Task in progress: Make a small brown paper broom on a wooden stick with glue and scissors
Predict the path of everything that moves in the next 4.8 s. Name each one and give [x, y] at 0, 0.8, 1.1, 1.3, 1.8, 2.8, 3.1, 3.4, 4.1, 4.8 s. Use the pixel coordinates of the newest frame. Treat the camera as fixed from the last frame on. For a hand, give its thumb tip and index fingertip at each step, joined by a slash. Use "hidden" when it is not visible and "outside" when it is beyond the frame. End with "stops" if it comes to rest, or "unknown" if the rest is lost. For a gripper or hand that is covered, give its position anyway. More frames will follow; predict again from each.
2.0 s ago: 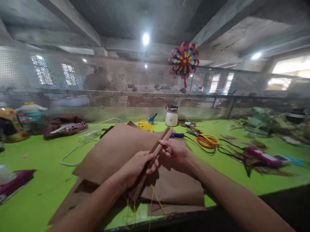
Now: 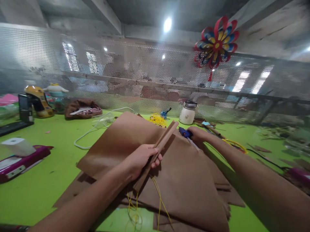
folded brown paper strip with yellow string: [156, 153] [157, 155] [159, 153] [159, 154] [160, 155] [162, 157] stops
blue hot glue gun: hidden [189, 146] [191, 143] [193, 141] [195, 139] [202, 132] [205, 129] [206, 129] [206, 131] [209, 129]
left hand: [161, 151]/[163, 155] [162, 151]/[163, 157] [164, 152]/[164, 158] [164, 153]/[165, 158] [167, 152]/[165, 158] [167, 153]/[167, 160] [168, 153]/[168, 160] stops

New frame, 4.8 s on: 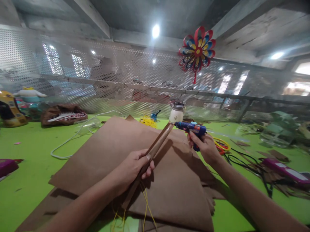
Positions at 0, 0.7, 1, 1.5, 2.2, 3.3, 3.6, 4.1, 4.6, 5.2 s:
blue hot glue gun: [193, 130] [193, 129] [191, 131] [193, 130] [193, 129] [189, 134] [180, 144] [183, 142] [182, 141] [187, 136]
right hand: [191, 134]/[190, 141] [191, 135]/[192, 145] [189, 137]/[191, 147] [190, 136]/[190, 145] [190, 136]/[191, 144] [187, 140]/[190, 149] [179, 152]/[184, 160] [183, 148]/[187, 156] [183, 147]/[186, 155] [186, 143]/[189, 153]

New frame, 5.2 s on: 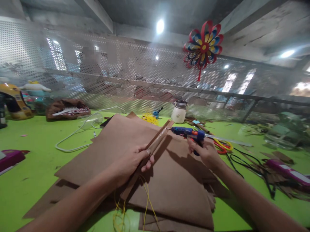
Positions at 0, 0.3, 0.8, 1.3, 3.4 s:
blue hot glue gun: [190, 134] [192, 132] [184, 141] [187, 137] [179, 147]
right hand: [188, 141]/[191, 151] [191, 138]/[193, 147] [184, 148]/[188, 158] [186, 143]/[189, 152] [179, 156]/[179, 157]

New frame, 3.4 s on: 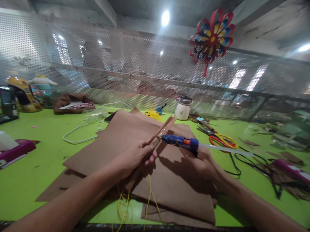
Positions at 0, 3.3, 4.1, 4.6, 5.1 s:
blue hot glue gun: [182, 142] hidden [187, 126] stops
left hand: [159, 147]/[158, 156] [159, 147]/[157, 155] [155, 151]/[155, 156] stops

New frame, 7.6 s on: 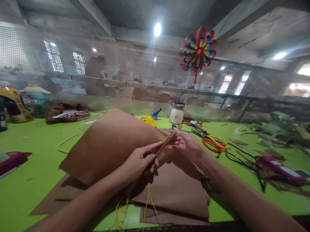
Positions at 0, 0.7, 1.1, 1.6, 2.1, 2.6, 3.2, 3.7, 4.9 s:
left hand: [159, 155]/[162, 142] [161, 156]/[164, 147] [161, 156]/[165, 147] [161, 157]/[166, 148] [160, 159]/[166, 151] stops
right hand: [174, 130]/[172, 132] [172, 133]/[171, 136] [171, 134]/[172, 135] [178, 130]/[178, 133] [184, 128]/[182, 131] [183, 129]/[182, 132] [171, 135]/[172, 137] [178, 130]/[178, 132] [167, 140]/[168, 140]

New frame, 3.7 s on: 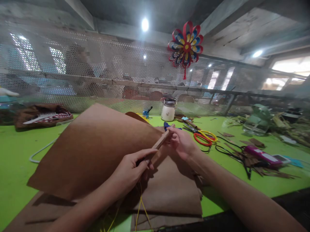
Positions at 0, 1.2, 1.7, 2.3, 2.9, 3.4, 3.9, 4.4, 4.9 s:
folded brown paper strip with yellow string: [147, 162] [147, 162] [147, 160] [147, 160] [147, 161] [147, 160] [142, 156] [147, 160] [145, 158]
left hand: [151, 161]/[157, 152] [151, 157]/[157, 153] [150, 157]/[157, 153] [151, 156]/[157, 153] [152, 157]/[156, 154] [153, 156]/[156, 152] [146, 154]/[147, 143] [151, 157]/[153, 146] [147, 159]/[151, 145]
right hand: [169, 129]/[169, 131] [158, 140]/[159, 140] [157, 140]/[160, 139] [167, 128]/[168, 131] [174, 126]/[174, 129] [179, 122]/[175, 129] [167, 128]/[163, 135] [154, 142]/[152, 147] [154, 147]/[152, 149]

